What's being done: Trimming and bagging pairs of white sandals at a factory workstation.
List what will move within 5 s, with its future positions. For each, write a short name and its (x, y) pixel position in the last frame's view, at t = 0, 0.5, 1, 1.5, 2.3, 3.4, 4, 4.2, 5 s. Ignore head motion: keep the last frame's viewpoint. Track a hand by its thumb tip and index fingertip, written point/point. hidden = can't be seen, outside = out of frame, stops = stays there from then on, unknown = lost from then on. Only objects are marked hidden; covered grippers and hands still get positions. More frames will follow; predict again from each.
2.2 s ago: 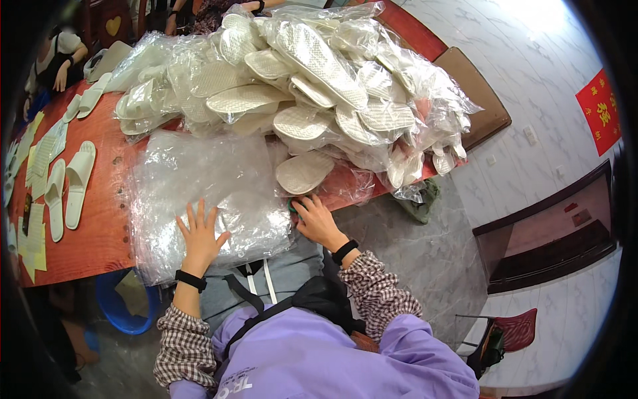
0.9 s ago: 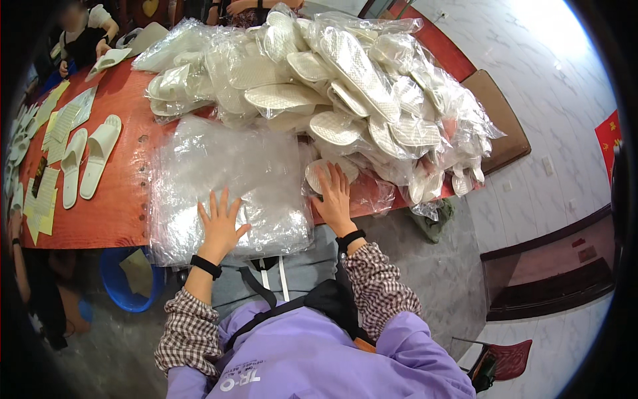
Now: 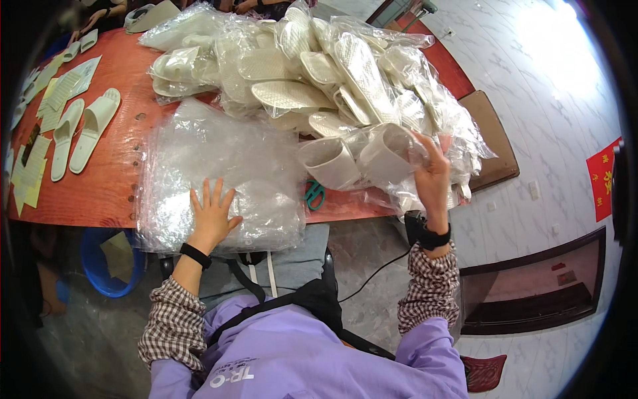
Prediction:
pair of white sandals: (361, 160) (213, 147) (224, 177) (231, 180) (251, 175) (240, 175) (240, 175) (235, 175) (227, 185)
clear plastic bag: (364, 165) (203, 183) (219, 187) (229, 188) (237, 179) (226, 178) (230, 180) (227, 179) (223, 177)
left hand: (241, 219)/(232, 190) (242, 220)/(234, 197) (214, 219)/(213, 209) (173, 199)/(149, 163) (196, 181)/(169, 152) (172, 188)/(170, 180) (184, 174)/(193, 169) (191, 167)/(193, 162) (199, 165)/(198, 166)
right hand: (414, 155)/(410, 129) (317, 154)/(309, 143) (277, 209)/(278, 203) (279, 201)/(282, 186) (291, 165)/(287, 146) (284, 174)/(283, 155) (264, 183)/(272, 159) (262, 183)/(270, 158) (261, 191)/(271, 164)

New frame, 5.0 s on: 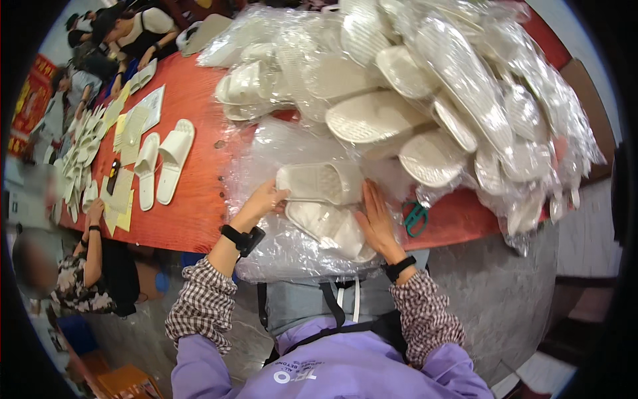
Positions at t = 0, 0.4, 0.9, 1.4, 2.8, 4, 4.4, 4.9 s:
pair of white sandals: (324, 204) (330, 216) (172, 196) (147, 177) stops
pair of white sandals: (464, 85) (464, 85) (464, 85) (464, 85) (452, 56) (292, 191) (308, 223) (316, 201)
clear plastic bag: (314, 207) (308, 213) (299, 208) (311, 206) (311, 206) hidden hidden hidden
clear plastic bag: hidden hidden hidden hidden (455, 56) (296, 208) (305, 234) (309, 211)
left hand: (290, 190)/(291, 187) (298, 209)/(301, 208) (144, 228)/(149, 221) (346, 271)/(354, 239) (343, 223)/(337, 196) (322, 234)/(313, 207) (319, 245)/(316, 219) (287, 223)/(288, 198)
right hand: (358, 214)/(369, 184) (364, 223)/(373, 192) (357, 225)/(363, 195) (349, 221)/(358, 192) (450, 89)/(459, 46) (387, 239)/(368, 223) (359, 263)/(355, 261) (399, 243)/(394, 237)

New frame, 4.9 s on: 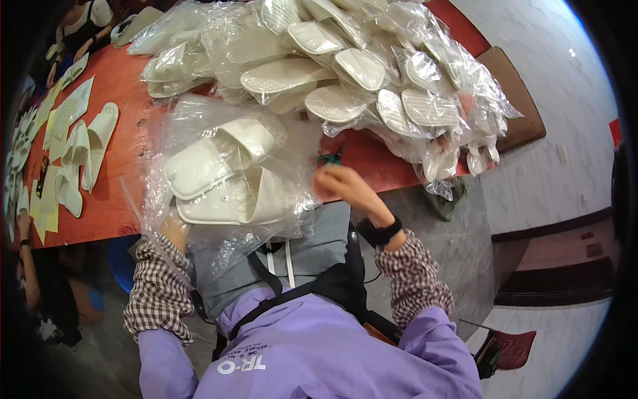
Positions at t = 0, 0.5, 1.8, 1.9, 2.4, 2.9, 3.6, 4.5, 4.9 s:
pair of white sandals: (229, 175) (230, 199) (241, 181) (235, 180) (238, 178) (241, 184) (242, 184) (237, 190) (221, 181)
clear plastic bag: (224, 188) (224, 204) (230, 187) (225, 186) (228, 186) (231, 190) (233, 193) (233, 191) (234, 187)
left hand: (204, 202)/(203, 177) (227, 205)/(225, 178) (173, 208)/(164, 194) (175, 209)/(160, 193) (175, 196)/(175, 184) (186, 216)/(195, 207) (191, 196)/(196, 170) (202, 224)/(200, 184) (183, 206)/(182, 176)
right hand: (314, 188)/(308, 187) (275, 171)/(266, 153) (285, 157)/(293, 131) (279, 163)/(287, 136) (289, 157)/(296, 132) (290, 189)/(297, 158) (306, 202)/(306, 172) (303, 206)/(303, 181) (335, 206)/(331, 185)

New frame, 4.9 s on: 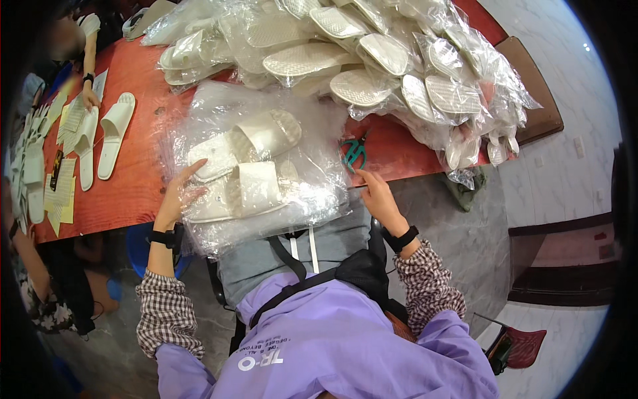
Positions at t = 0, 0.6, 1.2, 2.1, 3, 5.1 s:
pair of white sandals: (242, 168) (192, 183) (111, 156) stops
pair of white sandals: (339, 23) (339, 23) (339, 23) (354, 35) (254, 125) (218, 180)
clear plastic bag: hidden hidden hidden (357, 32) (233, 135) (240, 172)
left hand: (204, 192)/(204, 162) (153, 204)/(151, 184) (168, 145)/(165, 121) (273, 194)/(259, 166) (238, 173)/(250, 163) (182, 198)/(173, 179)
right hand: (360, 192)/(356, 171) (289, 172)/(296, 137) (286, 177)/(294, 140) (358, 56)/(340, 42) (348, 114)/(346, 61) (295, 161)/(298, 137)

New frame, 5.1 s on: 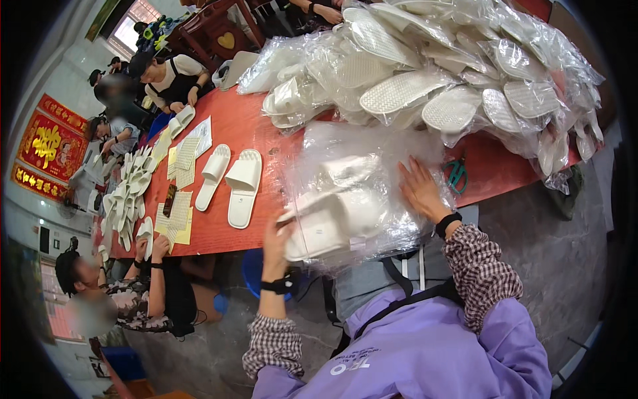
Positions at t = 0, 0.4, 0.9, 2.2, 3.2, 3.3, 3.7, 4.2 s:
pair of white sandals: (334, 207) (209, 178) (222, 159) stops
pair of white sandals: (401, 92) (401, 92) (401, 92) (400, 86) (365, 197) stops
clear plastic bag: hidden hidden hidden (398, 88) (360, 197) (362, 193) (363, 198) (362, 201)
left hand: (301, 224)/(292, 208) (196, 210)/(182, 203) (369, 195)/(359, 164) (384, 221)/(372, 191) (350, 229)/(349, 215) (342, 227)/(342, 215) (283, 216)/(288, 205) (304, 193)/(297, 184)
right hand: (403, 185)/(403, 163) (395, 191)/(398, 165) (394, 193)/(399, 163) (373, 96)/(366, 82) (423, 202)/(425, 177) (423, 199)/(426, 174) (423, 197)/(423, 164) (423, 193)/(421, 165)

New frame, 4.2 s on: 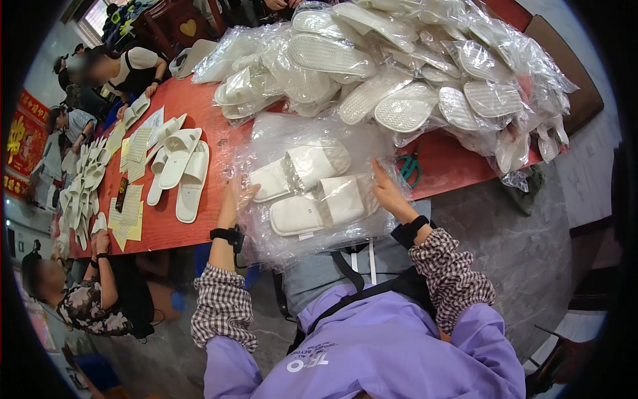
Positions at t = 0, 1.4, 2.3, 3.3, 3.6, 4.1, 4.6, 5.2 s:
pair of white sandals: (311, 190) (171, 167) (171, 167) (171, 167) (171, 167) (171, 167) hidden hidden
pair of white sandals: (394, 103) (394, 103) (383, 97) (312, 188) (324, 183) (321, 183) (286, 186) (178, 160)
clear plastic bag: (394, 105) (394, 105) (389, 99) (311, 191) (321, 189) (317, 190) (317, 188) (320, 186)
left hand: (252, 185)/(246, 176) (316, 186)/(305, 157) (319, 197)/(312, 170) (288, 190)/(286, 176) (258, 179)/(255, 166) (281, 187)/(281, 157) (249, 211)/(229, 183) (261, 166)/(256, 142)
right hand: (374, 187)/(373, 159) (366, 189)/(372, 159) (386, 117)/(388, 115) (373, 193)/(378, 165) (375, 197)/(376, 165) (362, 177)/(365, 146) (356, 170)/(371, 139) (341, 183)/(357, 144)

